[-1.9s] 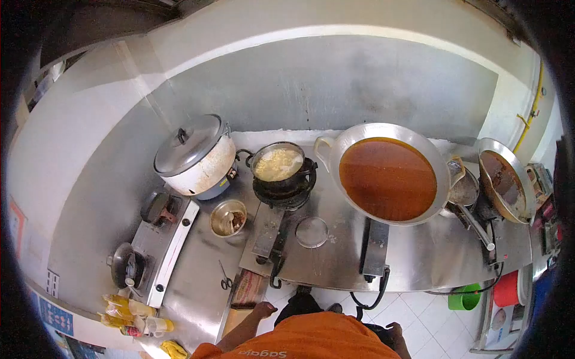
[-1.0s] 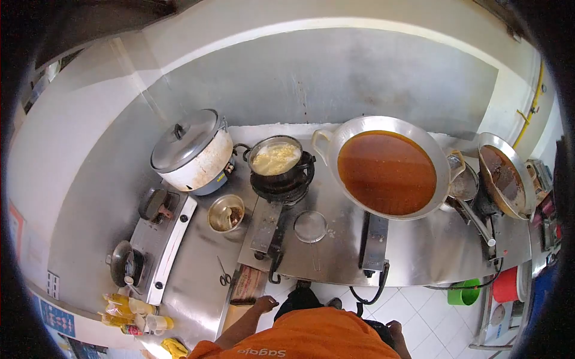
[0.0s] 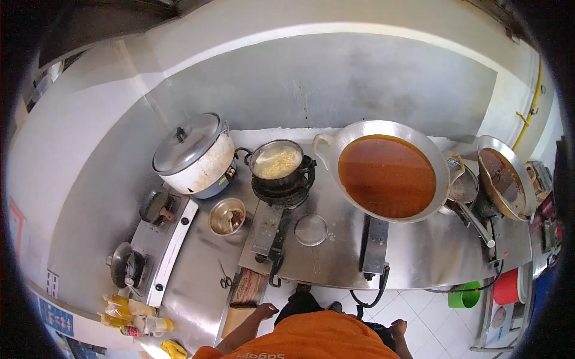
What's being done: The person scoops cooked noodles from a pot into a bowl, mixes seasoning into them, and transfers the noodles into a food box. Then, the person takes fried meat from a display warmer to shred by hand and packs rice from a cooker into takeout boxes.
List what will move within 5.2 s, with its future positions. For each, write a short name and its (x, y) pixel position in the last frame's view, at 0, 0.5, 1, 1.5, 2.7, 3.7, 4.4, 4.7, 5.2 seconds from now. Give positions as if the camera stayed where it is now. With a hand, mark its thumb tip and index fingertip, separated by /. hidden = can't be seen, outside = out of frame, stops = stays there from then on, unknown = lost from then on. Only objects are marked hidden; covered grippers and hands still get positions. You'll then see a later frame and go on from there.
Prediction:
right hand: (392, 325)/(390, 324) (397, 321)/(395, 319) (398, 319)/(396, 318) (399, 318)/(397, 316) (398, 319)/(396, 319) (398, 315)/(396, 317) (384, 322)/(383, 318) stops

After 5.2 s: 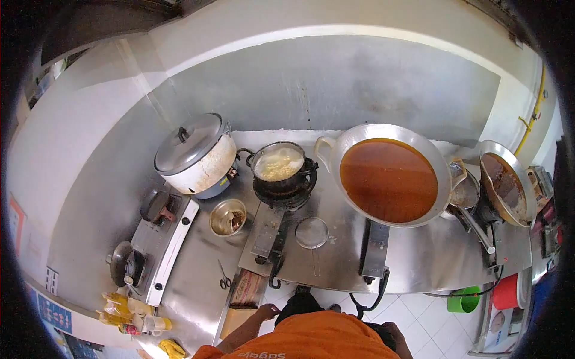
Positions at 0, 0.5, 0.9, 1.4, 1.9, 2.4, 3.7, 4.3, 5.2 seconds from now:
metal mesh strainer: (312, 233) (312, 233) (312, 233) (312, 233) (312, 233) (312, 233) (312, 233) (312, 233) (304, 222)
left hand: (283, 314)/(279, 311) (281, 309)/(276, 310) (282, 312)/(276, 311) (282, 313)/(277, 310) (280, 310)/(276, 310) (282, 309)/(276, 310) (269, 312)/(268, 310) (260, 269)/(264, 272) (223, 295)/(224, 291)
right hand: (381, 327)/(382, 324) (381, 327)/(382, 325) (381, 326)/(381, 325) (381, 324)/(380, 325) (383, 324)/(381, 323) (382, 324)/(382, 324) (375, 328)/(375, 327) (321, 284)/(327, 275) (311, 246)/(316, 238)

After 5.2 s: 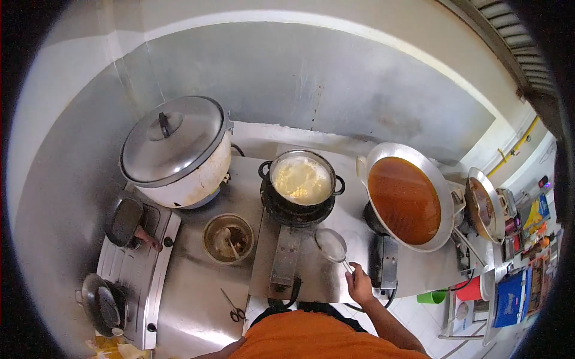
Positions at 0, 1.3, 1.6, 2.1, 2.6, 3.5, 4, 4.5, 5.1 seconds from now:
metal mesh strainer: (331, 245) (314, 180) (308, 173) (316, 168) (312, 164) (289, 180) (296, 176) (312, 165) (333, 109)
steel mixing bowl: (228, 239) (228, 239) (228, 239) (228, 239) (228, 239) (228, 239) (222, 241) (236, 197) (267, 155)
metal spoon: (231, 245) (231, 245) (231, 245) (231, 245) (231, 245) (231, 245) (224, 248) (236, 205) (260, 164)
cooked yellow noodles: (301, 182) (301, 182) (301, 182) (301, 182) (301, 182) (289, 178) (290, 176) (306, 165) (314, 110)
left hand: (247, 334)/(241, 326) (239, 327)/(230, 318) (240, 328)/(229, 319) (248, 292)/(241, 284) (284, 288)/(282, 291) (216, 256)/(218, 257) (213, 257)/(209, 252) (214, 211)/(212, 205) (242, 147)/(243, 144)
right hand: (349, 274)/(351, 264) (340, 187)/(343, 190) (342, 190)/(342, 182) (350, 191)/(348, 183) (344, 185)/(343, 178) (318, 188)/(322, 187) (329, 192)/(328, 192) (356, 187)/(350, 186) (387, 123)/(384, 134)

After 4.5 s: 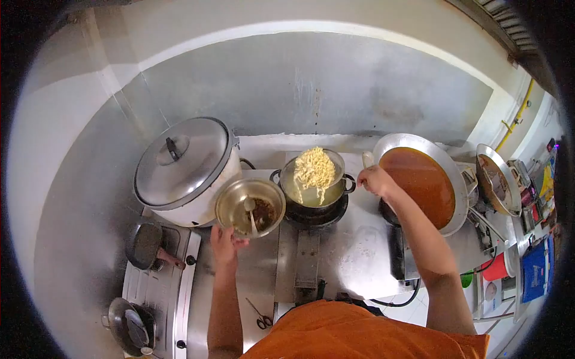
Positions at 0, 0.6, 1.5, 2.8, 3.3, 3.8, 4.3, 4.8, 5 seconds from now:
metal mesh strainer: (321, 168) (331, 112) (306, 129) (311, 169) (283, 178) (300, 173) (317, 183) (301, 187) (306, 175)
steel mixing bowl: (251, 208) (275, 164) (276, 179) (250, 226) (273, 194) (257, 212) (243, 246) (253, 240) (259, 233)
metal spoon: (252, 216) (269, 174) (272, 199) (252, 247) (273, 216) (259, 236) (246, 267) (256, 263) (262, 254)
cooked yellow noodles: (314, 169) (312, 125) (276, 183) (252, 225) (275, 196) (257, 213) (244, 245) (254, 241) (260, 233)
left hand: (230, 224)/(228, 219) (249, 160)/(250, 157) (247, 187)/(246, 183) (224, 243)/(221, 236) (244, 206)/(245, 202) (232, 230)/(231, 223) (219, 265)/(217, 264) (229, 259)/(227, 257) (235, 249)/(233, 247)
right hand: (365, 182)/(359, 183) (382, 115)/(381, 126) (361, 156)/(357, 145) (353, 177)/(349, 177) (350, 189)/(340, 178) (349, 173)/(345, 164) (343, 176)/(344, 175) (335, 190)/(333, 193) (344, 181)/(341, 185)

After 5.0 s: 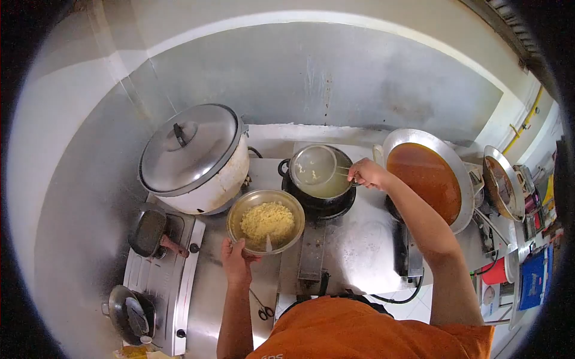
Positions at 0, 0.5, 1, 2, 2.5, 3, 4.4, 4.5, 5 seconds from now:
metal mesh strainer: (315, 165) (290, 177) (323, 182) hidden hidden hidden hidden hidden hidden
steel mixing bowl: (266, 222) (280, 195) (301, 220) (410, 302) (407, 310) (406, 318) (551, 230) (554, 218) (555, 169)
metal spoon: (269, 243) (281, 218) (298, 245) (436, 298) (414, 305) (419, 342) hidden hidden hidden
cooked yellow noodles: (268, 222) (280, 197) (302, 216) (411, 304) (408, 310) (407, 318) (551, 230) (554, 218) (555, 169)
left hand: (242, 237)/(240, 236) (252, 209)/(252, 209) (270, 237)/(270, 235) (400, 277)/(398, 274) (402, 284)/(401, 281) (404, 289)/(406, 287) (548, 219)/(548, 218) (551, 208)/(550, 207) (552, 163)/(551, 163)
right hand: (354, 173)/(350, 177) (355, 190)/(354, 183) (363, 185)/(365, 180) (444, 298)/(446, 298) (427, 323)/(424, 326) (417, 348)/(415, 349) unknown

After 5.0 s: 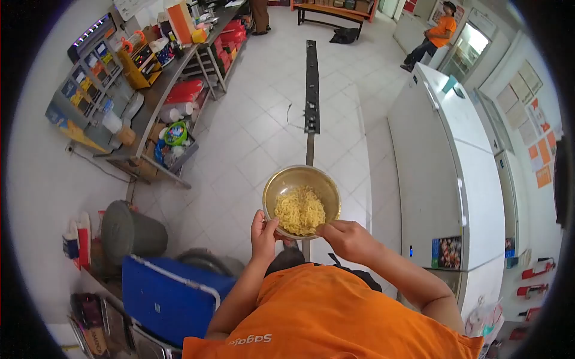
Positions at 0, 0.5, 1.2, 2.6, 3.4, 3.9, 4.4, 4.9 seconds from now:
steel mixing bowl: (302, 202) (292, 86) (261, 27) (212, 12) (205, 10) (204, 11) (204, 12) (204, 6)
metal spoon: hidden (308, 66) hidden (216, 8) hidden hidden hidden (213, 2)
cooked yellow noodles: (300, 211) (291, 88) (260, 27) (212, 12) (205, 10) (205, 11) (204, 11) (203, 6)
paper takeout food box: hidden hidden (173, 1) (173, 1) (173, 1) outside outside outside
left hand: (276, 215)/(275, 214) (273, 93)/(272, 93) (250, 30)/(249, 31) (208, 15)/(207, 16) (201, 11)/(198, 13) (202, 11)/(199, 13) (200, 12)/(197, 14) (204, 9)/(204, 9)
right hand: (329, 234)/(324, 230) (320, 68)/(316, 64) (272, 23)/(268, 22) outside outside outside outside outside

